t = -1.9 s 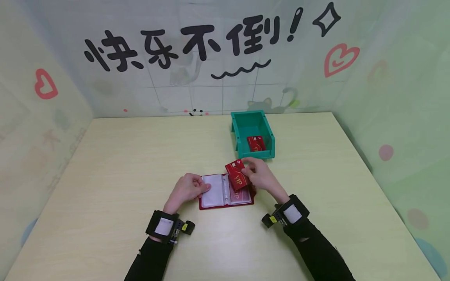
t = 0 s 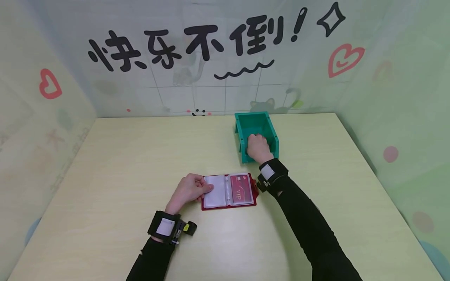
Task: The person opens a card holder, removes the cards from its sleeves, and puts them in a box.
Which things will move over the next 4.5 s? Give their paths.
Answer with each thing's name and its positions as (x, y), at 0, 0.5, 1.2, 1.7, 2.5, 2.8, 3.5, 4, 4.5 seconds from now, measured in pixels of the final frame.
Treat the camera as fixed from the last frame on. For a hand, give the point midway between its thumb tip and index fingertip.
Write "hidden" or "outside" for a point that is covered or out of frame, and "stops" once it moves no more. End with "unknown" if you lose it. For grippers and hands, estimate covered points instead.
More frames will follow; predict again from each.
green plastic bin: (257, 136) (257, 136) (257, 136) (255, 137) (223, 136) stops
left hand: (208, 188) (208, 188) (208, 188) (208, 186) (206, 179) (208, 179) (227, 187) stops
right hand: (246, 144) (247, 145) (251, 141) (266, 139) (235, 141) (238, 146) (239, 180) (237, 178) (237, 176)

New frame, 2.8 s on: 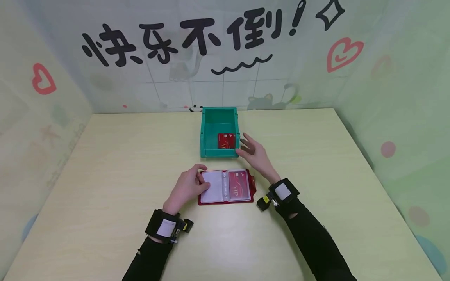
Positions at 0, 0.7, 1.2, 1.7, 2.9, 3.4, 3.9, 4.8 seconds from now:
left hand: (206, 176) (225, 183) stops
right hand: (236, 142) (237, 176) (235, 174) stops

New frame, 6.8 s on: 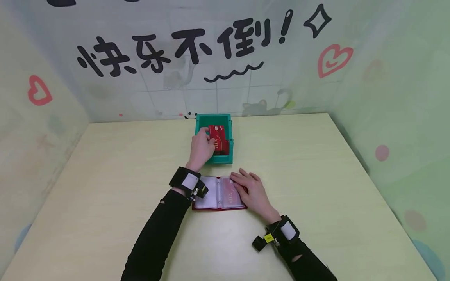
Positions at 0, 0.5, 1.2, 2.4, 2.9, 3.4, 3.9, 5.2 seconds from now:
red VIP card: (217, 138) (221, 145) (224, 146) (219, 148) stops
left hand: (210, 134) (215, 145) (224, 152) (217, 187) (218, 185) (202, 181) (215, 188) (215, 189)

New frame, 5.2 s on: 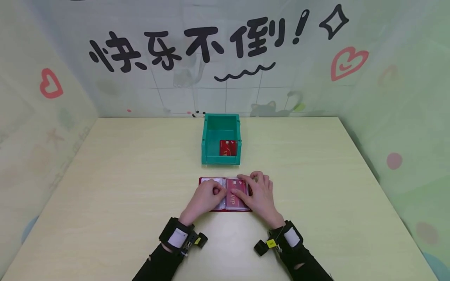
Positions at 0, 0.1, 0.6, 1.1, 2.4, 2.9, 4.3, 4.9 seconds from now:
red VIP card: (236, 193) (236, 193) (236, 193) (236, 193) (224, 190) (214, 186) (227, 146) (229, 148)
left hand: (222, 190) (223, 190) (223, 191) (223, 191) (217, 187) (208, 176) (225, 144) (228, 153)

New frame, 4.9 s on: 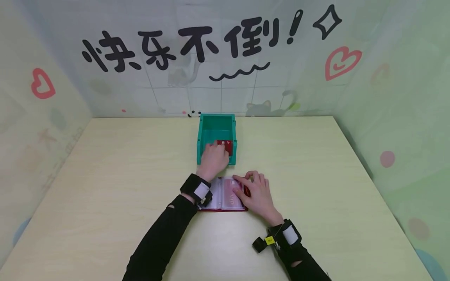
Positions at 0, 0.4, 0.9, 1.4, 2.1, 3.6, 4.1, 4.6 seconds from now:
left hand: (223, 153) (225, 175) (220, 189) (219, 185) (218, 179) (218, 186) stops
right hand: (230, 182) (232, 181) (231, 181) (228, 183) (219, 195) (228, 185) stops

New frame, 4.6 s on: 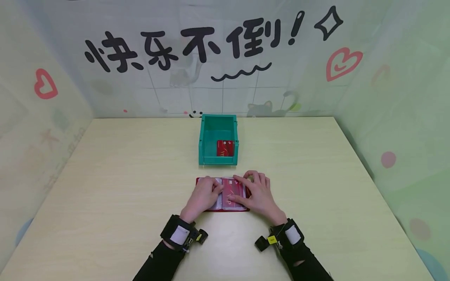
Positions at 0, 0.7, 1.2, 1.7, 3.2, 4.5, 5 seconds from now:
red VIP card: (233, 193) (232, 192) (232, 193) (226, 192) (220, 158) (224, 147) (225, 148)
left hand: (219, 187) (219, 186) (221, 189) (218, 186) (213, 151) (222, 151) (224, 153)

